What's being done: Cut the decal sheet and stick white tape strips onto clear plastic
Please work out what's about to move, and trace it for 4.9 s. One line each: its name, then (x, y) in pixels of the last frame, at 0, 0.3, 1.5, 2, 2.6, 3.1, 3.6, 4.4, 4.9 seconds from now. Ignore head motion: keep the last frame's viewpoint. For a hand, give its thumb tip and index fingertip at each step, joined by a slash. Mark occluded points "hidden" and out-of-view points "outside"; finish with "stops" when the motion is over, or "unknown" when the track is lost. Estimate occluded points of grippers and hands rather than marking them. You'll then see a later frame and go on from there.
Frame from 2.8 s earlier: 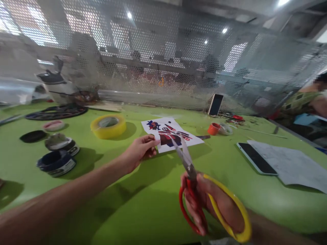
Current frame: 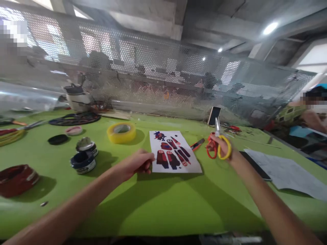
printed decal sheet: (173, 151) (157, 163) (152, 171) stops
red and yellow handled scissors: hidden (198, 133) (195, 145) (195, 147) (195, 149) (200, 157) stops
thin white tape roll: (224, 138) (224, 138) (224, 138) (224, 138) (224, 138) (224, 138) (228, 138) (231, 140) (240, 136)
left hand: (155, 159)/(150, 164) (136, 175)/(123, 186) (166, 134)/(167, 130) (168, 133)/(168, 129) (166, 131)/(165, 125) (180, 132)/(181, 128) (180, 134)/(180, 129) (170, 140)/(171, 138) (162, 143)/(163, 143)

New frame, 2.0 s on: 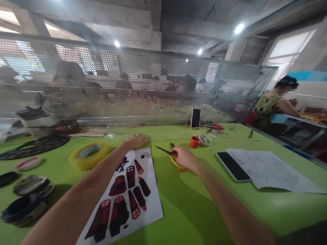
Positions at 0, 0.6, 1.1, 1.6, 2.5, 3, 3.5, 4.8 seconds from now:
red and yellow handled scissors: (174, 156) (174, 158) (178, 169) stops
thin white tape roll: (204, 140) (204, 140) (204, 140) (209, 138) (212, 141) (219, 135) (219, 134) (155, 160)
left hand: (147, 144)/(148, 138) (147, 140)/(146, 134) (160, 141)/(161, 135) (160, 143)/(161, 137) (134, 159)/(138, 155) (128, 162)/(132, 162) (134, 169)/(136, 168) (142, 166)/(145, 165)
right hand: (170, 157)/(172, 155) (171, 161)/(173, 157) (185, 149)/(187, 148) (206, 139)/(209, 137) (207, 133)/(209, 133) (216, 129)/(217, 130) (214, 130)/(216, 129) (156, 160)/(156, 156)

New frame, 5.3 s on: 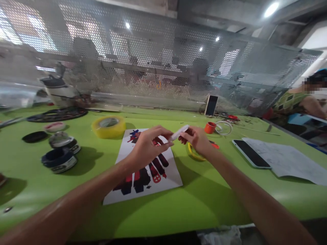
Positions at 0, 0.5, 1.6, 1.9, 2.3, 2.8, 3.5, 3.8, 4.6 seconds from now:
thin white tape roll: (179, 133) (185, 138) (182, 133) (182, 132) (185, 133) (185, 137) (183, 138) stops
left hand: (173, 143)/(173, 138) (175, 145)/(181, 140) (175, 141)/(179, 140) (175, 140)/(180, 137) (174, 140)/(177, 139) (175, 144)/(176, 141) (170, 145)/(174, 142) (165, 145)/(175, 143) (164, 146)/(173, 145)
right hand: (179, 133)/(179, 136) (177, 136)/(175, 137) (185, 128)/(182, 127) (181, 125)/(179, 130) (180, 129)/(175, 135) stops

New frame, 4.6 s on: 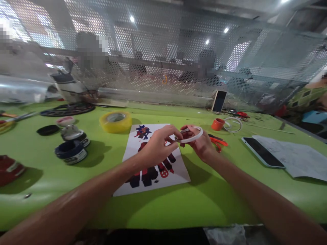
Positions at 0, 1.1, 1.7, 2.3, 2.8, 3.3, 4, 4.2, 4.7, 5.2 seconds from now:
thin white tape roll: (191, 135) (194, 133) (202, 122) (215, 116) hidden hidden hidden (246, 117) (211, 127) (194, 136)
left hand: (173, 142)/(183, 141) (180, 137)/(176, 140) (170, 136)/(170, 138) (162, 130)/(161, 132) (153, 124)/(152, 124) (152, 126)/(155, 126) (160, 133)/(164, 133) (161, 134)/(164, 134) (174, 141)/(181, 123) (182, 145)/(186, 144)
right hand: (186, 125)/(183, 130) (189, 122)/(187, 127) (199, 115)/(194, 126) (207, 110)/(208, 120) unknown

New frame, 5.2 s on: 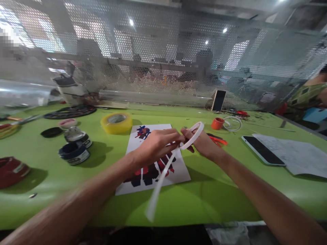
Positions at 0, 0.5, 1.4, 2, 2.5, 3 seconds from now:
red and yellow handled scissors: (212, 142) (212, 142) (212, 142) (212, 142) (208, 135) (221, 127)
thin white tape roll: (192, 135) (191, 137) (208, 149) (236, 159) (253, 164) hidden
left hand: (181, 144)/(185, 144) (189, 157)/(185, 157) (182, 134)/(181, 140) (178, 115)/(178, 110) (169, 117)/(167, 114) (164, 106)/(162, 102)
right hand: (177, 129)/(188, 146) (180, 134)/(188, 144) (209, 140)/(206, 141) (227, 147)/(220, 141) (207, 144)/(204, 139) (211, 140)/(208, 136)

